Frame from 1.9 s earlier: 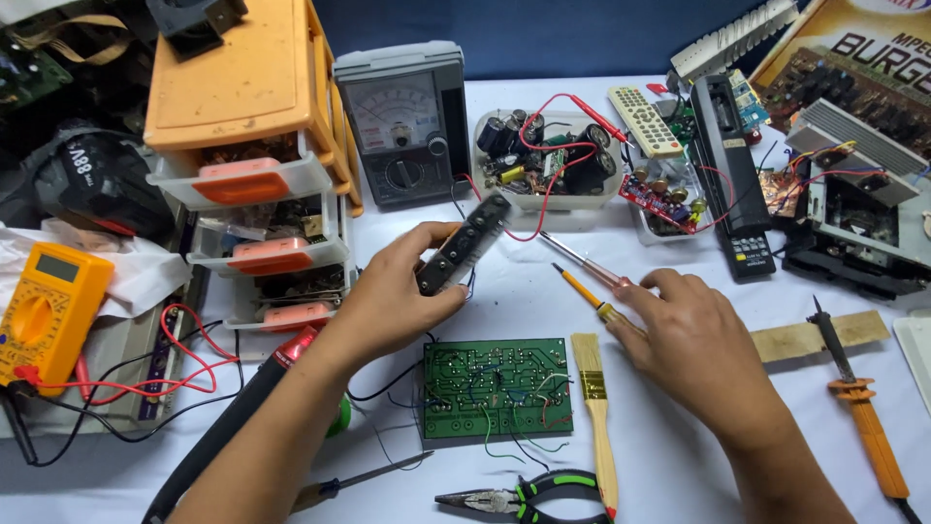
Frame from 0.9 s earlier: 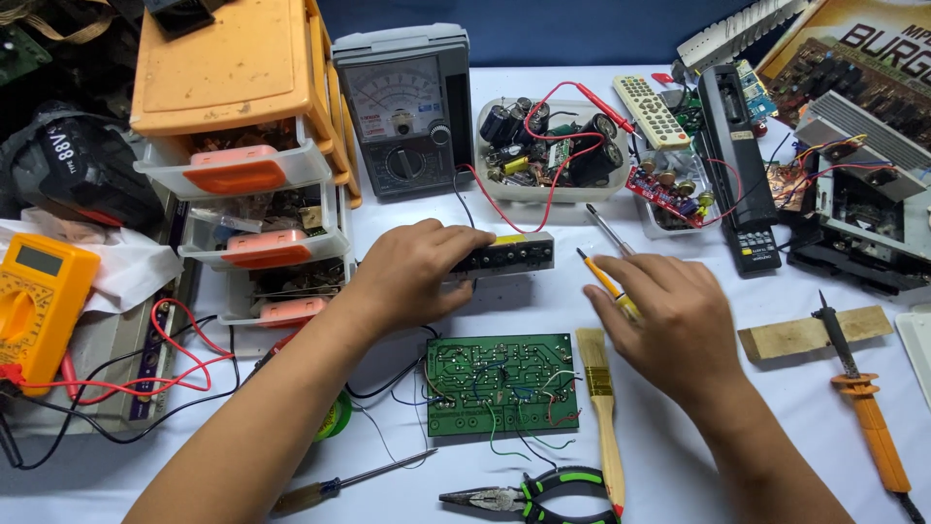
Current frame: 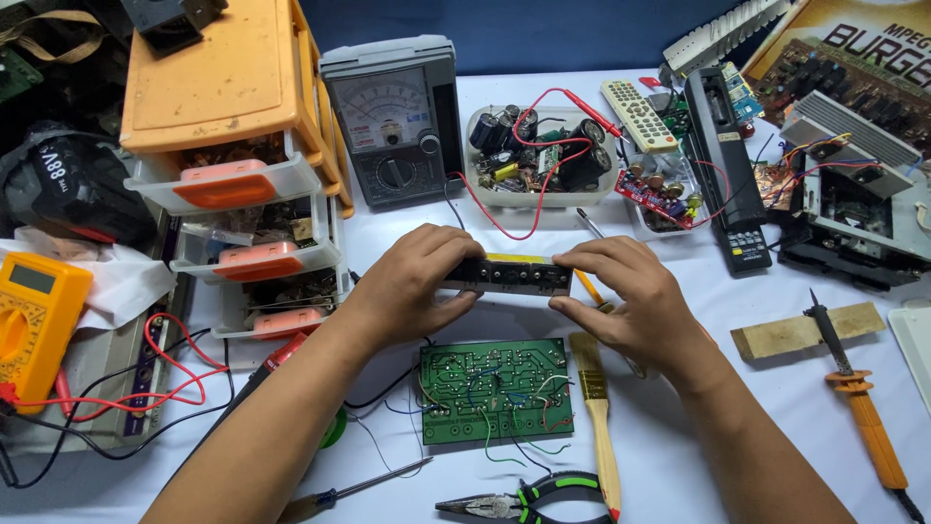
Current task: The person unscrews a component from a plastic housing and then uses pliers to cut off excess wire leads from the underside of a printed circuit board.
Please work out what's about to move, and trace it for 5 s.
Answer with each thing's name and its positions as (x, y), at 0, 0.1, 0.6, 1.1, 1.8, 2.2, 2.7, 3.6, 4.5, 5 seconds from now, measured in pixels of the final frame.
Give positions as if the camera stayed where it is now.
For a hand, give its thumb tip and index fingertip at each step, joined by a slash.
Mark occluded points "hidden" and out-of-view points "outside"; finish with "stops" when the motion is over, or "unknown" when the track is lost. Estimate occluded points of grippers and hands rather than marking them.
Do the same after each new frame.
aluminium heatsink with black transistors: (505, 275) (508, 277) (513, 281) (470, 220) (466, 220) (465, 221) (475, 228) (514, 261) (462, 207) (468, 221)
left hand: (473, 290)/(485, 253) (471, 292)/(486, 254) (481, 298)/(492, 257) (439, 236)/(485, 231) (429, 237)/(479, 255) (432, 234)/(480, 255) (444, 241)/(495, 246) (483, 282)/(487, 239) (418, 209)/(460, 247) (426, 218)/(464, 260)
right hand: (554, 293)/(554, 260) (566, 295)/(559, 264) (576, 291)/(565, 266) (578, 301)/(578, 235) (587, 282)/(569, 260) (592, 276)/(588, 224) (584, 283)/(579, 237) (585, 293)/(590, 236) (589, 276)/(588, 233) (587, 278)/(584, 236)

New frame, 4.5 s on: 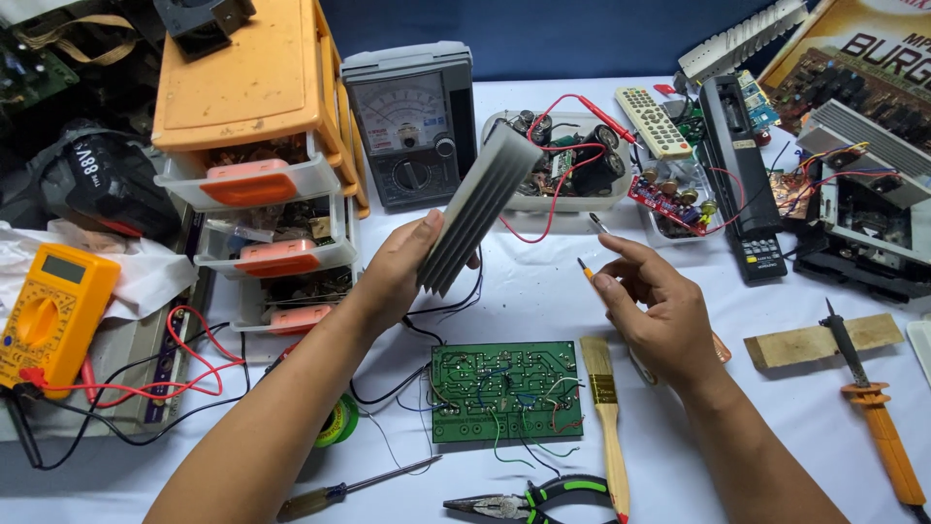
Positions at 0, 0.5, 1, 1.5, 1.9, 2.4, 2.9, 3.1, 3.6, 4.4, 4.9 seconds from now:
aluminium heatsink with black transistors: (479, 208) (486, 222) (487, 222) (488, 222) (513, 246) (522, 281) (583, 281) (556, 282) (502, 286) stops
left hand: (436, 209)/(475, 247) (443, 218)/(478, 261) (445, 221)/(477, 264) (444, 220)/(481, 262) (484, 254)/(491, 242) (507, 297)/(509, 249) (459, 298)/(460, 277) (420, 281)/(429, 269) (406, 279)/(418, 272) (471, 439)/(492, 363) (480, 440)/(528, 362)
right hand: (602, 280)/(601, 237) (600, 282)/(598, 240) (593, 294)/(595, 240) (600, 294)/(590, 241) (607, 273)/(625, 214) (552, 301)/(549, 260) (612, 313)/(620, 267) (584, 303)/(585, 263) (528, 306)/(520, 266) (605, 398)/(585, 356) (585, 443)/(555, 373)

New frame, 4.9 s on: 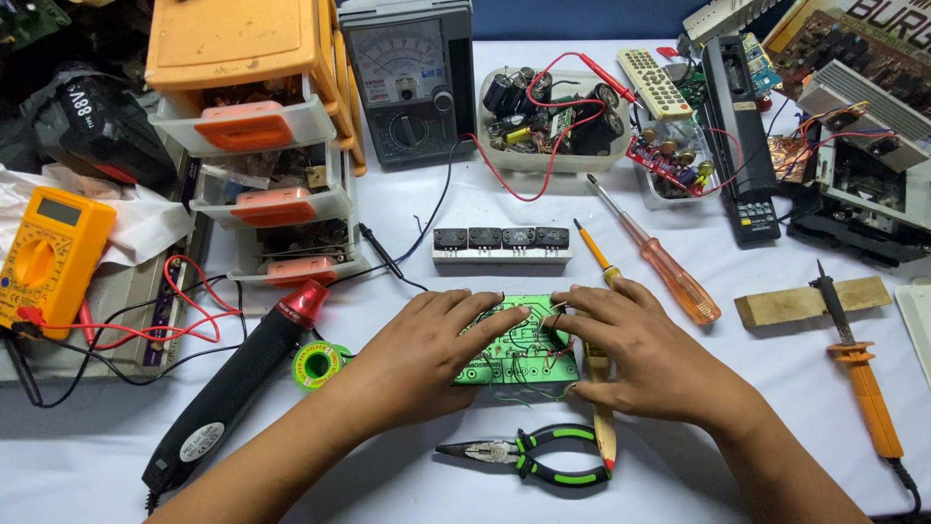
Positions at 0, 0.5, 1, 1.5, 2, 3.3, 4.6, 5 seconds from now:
green printed circuit board: (506, 341) (500, 319) (506, 319) (501, 309) (501, 321) (504, 323) (502, 315) (502, 314)
left hand: (473, 389)/(521, 312) (467, 348)/(493, 297) (470, 351)/(492, 324) (474, 329)/(511, 319) (491, 382)/(501, 324) (549, 314)/(568, 275) (559, 302)/(563, 301) (559, 298)/(568, 289)
right hand: (575, 394)/(548, 327) (557, 354)/(541, 305) (555, 348)/(551, 323) (573, 335)/(559, 301) (583, 327)/(563, 317) (572, 316)/(573, 311) (597, 282)/(591, 268) (586, 288)/(583, 282)

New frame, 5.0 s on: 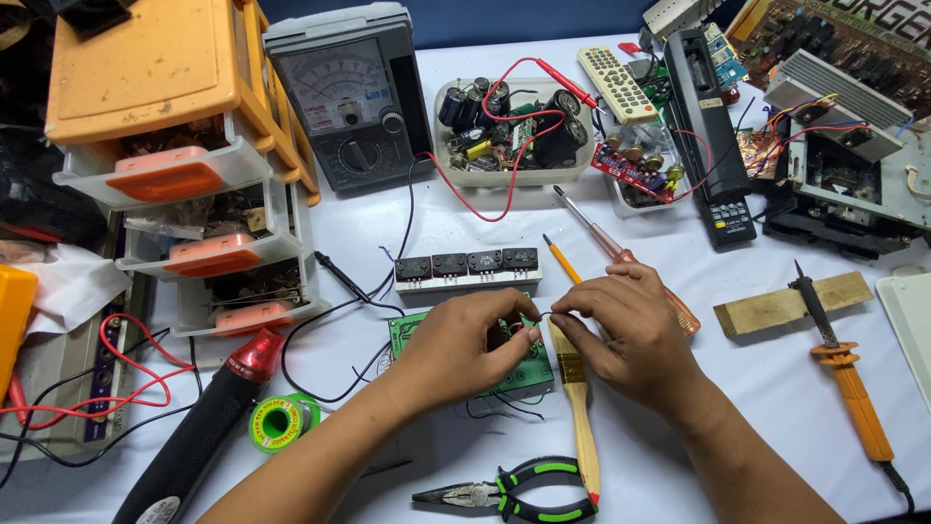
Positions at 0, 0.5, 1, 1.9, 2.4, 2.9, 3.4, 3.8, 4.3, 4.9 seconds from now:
green and black needle-nose pliers: (498, 495) (498, 495) (498, 495) (498, 495) (498, 495) (492, 499) (623, 385) (597, 338) (640, 304) (601, 337)
left hand: (527, 331)/(537, 318) (534, 334)/(546, 331) (535, 336)/(543, 334) (527, 351)/(536, 314) (135, 504)/outside (233, 465)/(219, 425) (495, 377)/(513, 360) (585, 344)/(588, 336) (556, 352)/(553, 305) (529, 340)/(533, 342)
right hand: (557, 315)/(553, 310) (553, 321)/(553, 323) (552, 321)/(550, 331) (573, 312)/(571, 283) (583, 418)/(567, 403) (504, 514)/(482, 475) (670, 405)/(600, 368) (565, 413)/(578, 325) (621, 352)/(627, 275) (613, 360)/(597, 307)

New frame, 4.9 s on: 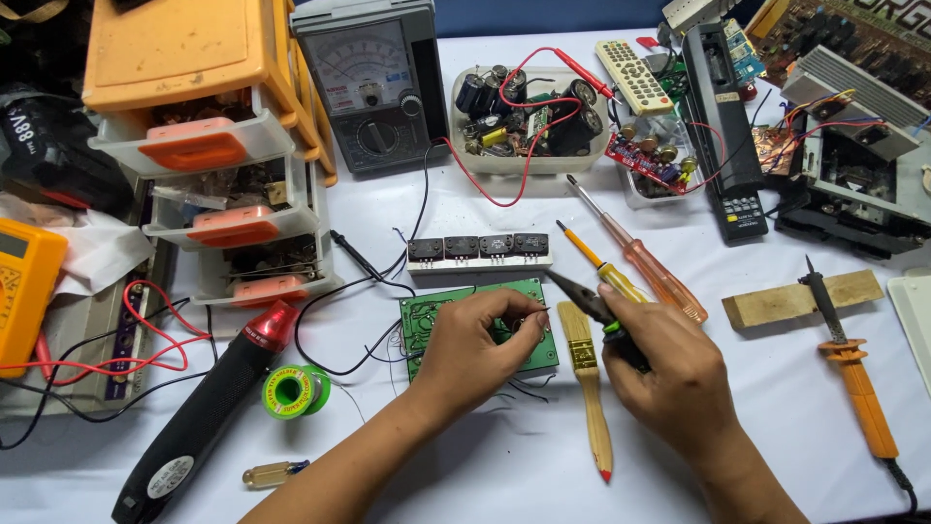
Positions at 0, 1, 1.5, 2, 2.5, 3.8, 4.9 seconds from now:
green and black needle-nose pliers: (608, 320) (573, 329) (573, 329) (576, 329) (577, 326) (642, 309) (606, 305)
left hand: (537, 320)/(541, 322) (531, 333)/(543, 317) (535, 330)/(540, 328) (530, 328)/(532, 329) (541, 321)/(540, 319) (532, 336)/(535, 293) (522, 328)/(523, 318)
right hand: (619, 343)/(606, 290) (587, 332)/(580, 302) (586, 333)/(580, 303) (594, 337)/(591, 301) (560, 337)/(575, 342) (643, 346)/(655, 258) (601, 338)/(600, 262)

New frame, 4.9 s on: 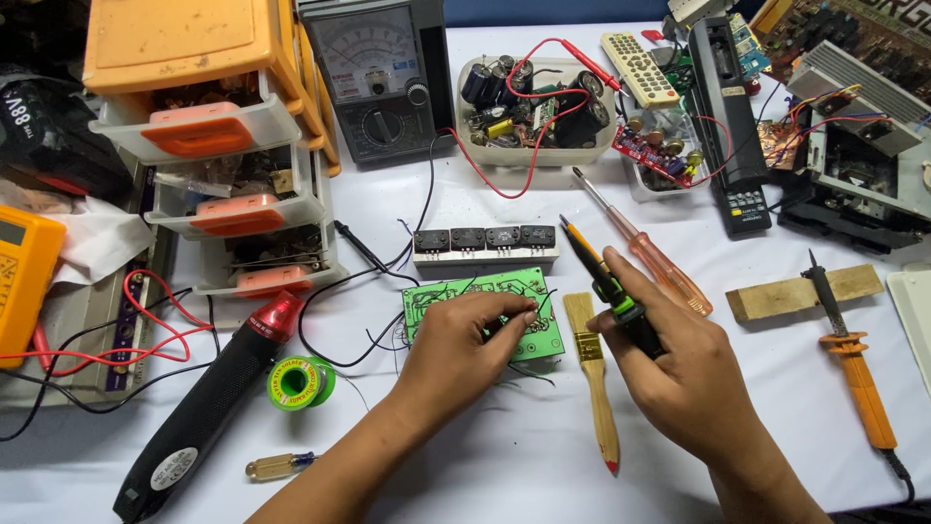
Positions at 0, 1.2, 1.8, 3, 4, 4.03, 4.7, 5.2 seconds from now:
green printed circuit board: (482, 320) (482, 302) (484, 299) (489, 318) (484, 327) (485, 328) (484, 322) (485, 318)
green and black needle-nose pliers: (615, 295) (571, 317) (578, 329) (589, 319) (605, 343) (602, 343) (568, 324) (567, 327)
left hand: (531, 319)/(531, 309) (528, 330)/(545, 315) (544, 329)/(550, 321) (539, 328)/(556, 320) (537, 327)/(537, 324) (535, 326)/(537, 323) (527, 332)/(542, 316) (526, 337)/(534, 322)
right hand: (610, 328)/(610, 253) (588, 322)/(580, 281) (592, 330)/(592, 300) (572, 338)/(567, 322) (639, 400)/(622, 310) (635, 392)/(619, 311) (601, 338)/(577, 300) (597, 332)/(575, 300)

